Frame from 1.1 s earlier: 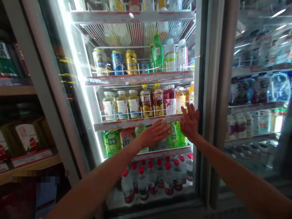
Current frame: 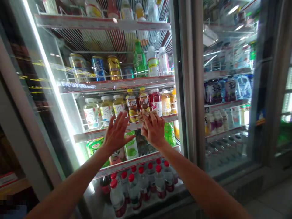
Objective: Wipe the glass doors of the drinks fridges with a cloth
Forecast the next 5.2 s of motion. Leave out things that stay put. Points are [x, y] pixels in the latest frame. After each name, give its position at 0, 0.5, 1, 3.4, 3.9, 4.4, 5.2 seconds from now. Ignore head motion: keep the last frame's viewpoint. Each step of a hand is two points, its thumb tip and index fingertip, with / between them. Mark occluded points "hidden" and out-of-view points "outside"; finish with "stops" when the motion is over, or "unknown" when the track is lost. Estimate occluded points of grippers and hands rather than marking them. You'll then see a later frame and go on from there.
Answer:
small crumpled beige cloth: [145, 119] [149, 121] [144, 125] hidden [165, 137] [166, 119] [173, 130]
left hand: [136, 134]/[130, 116] [125, 134]/[120, 120] [125, 134]/[119, 123] unknown
right hand: [141, 127]/[142, 115] [150, 129]/[151, 119] [148, 130]/[146, 120] unknown

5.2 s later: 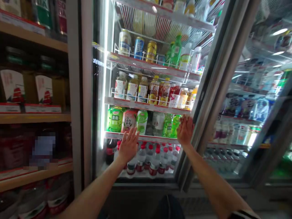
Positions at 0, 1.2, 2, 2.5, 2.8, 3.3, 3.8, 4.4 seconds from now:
small crumpled beige cloth: [185, 120] [151, 138] [125, 119] [96, 128] [102, 125] [131, 120] [147, 134] [161, 134]
left hand: [137, 143]/[140, 132] [137, 144]/[140, 132] [108, 146]/[110, 132] [84, 154]/[84, 140] [84, 153]/[84, 138] [109, 146]/[110, 131] [130, 145]/[133, 133] [141, 146]/[145, 135]
right hand: [180, 126]/[184, 118] [154, 140]/[147, 135] [126, 129]/[118, 122] [98, 136]/[88, 130] [103, 135]/[93, 132] [130, 132]/[121, 125] [148, 141]/[141, 136] [163, 138]/[158, 132]

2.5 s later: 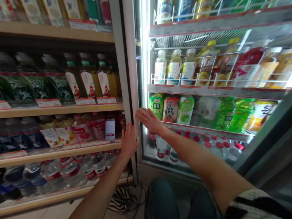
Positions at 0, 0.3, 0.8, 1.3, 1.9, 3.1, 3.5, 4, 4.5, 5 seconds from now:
small crumpled beige cloth: [142, 116] [147, 113] [177, 108] [197, 124] [218, 125] [241, 125] [217, 118] [198, 131] [195, 123] [212, 103]
left hand: [136, 137]/[134, 125] [136, 136]/[134, 124] [155, 132]/[155, 119] [177, 134]/[179, 122] [189, 137]/[195, 125] [193, 135]/[197, 123] [185, 135]/[189, 123] [175, 133]/[179, 122] [171, 132]/[174, 120] [179, 124]/[182, 112]
right hand: [144, 123]/[136, 118] [149, 122]/[141, 119] [175, 121]/[166, 113] [197, 132]/[189, 126] [222, 130]/[214, 122] [240, 130]/[246, 119] [219, 127]/[214, 118] [202, 132]/[192, 126] [196, 128]/[188, 122] [206, 115]/[204, 103]

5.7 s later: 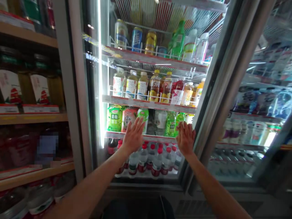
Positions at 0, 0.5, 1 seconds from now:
small crumpled beige cloth: [182, 128] [194, 120] [163, 108]
left hand: [142, 133]/[145, 122] [138, 132]/[141, 120] [131, 131]/[134, 120]
right hand: [180, 130]/[183, 120] [190, 125]/[196, 116] [159, 119]/[159, 108]

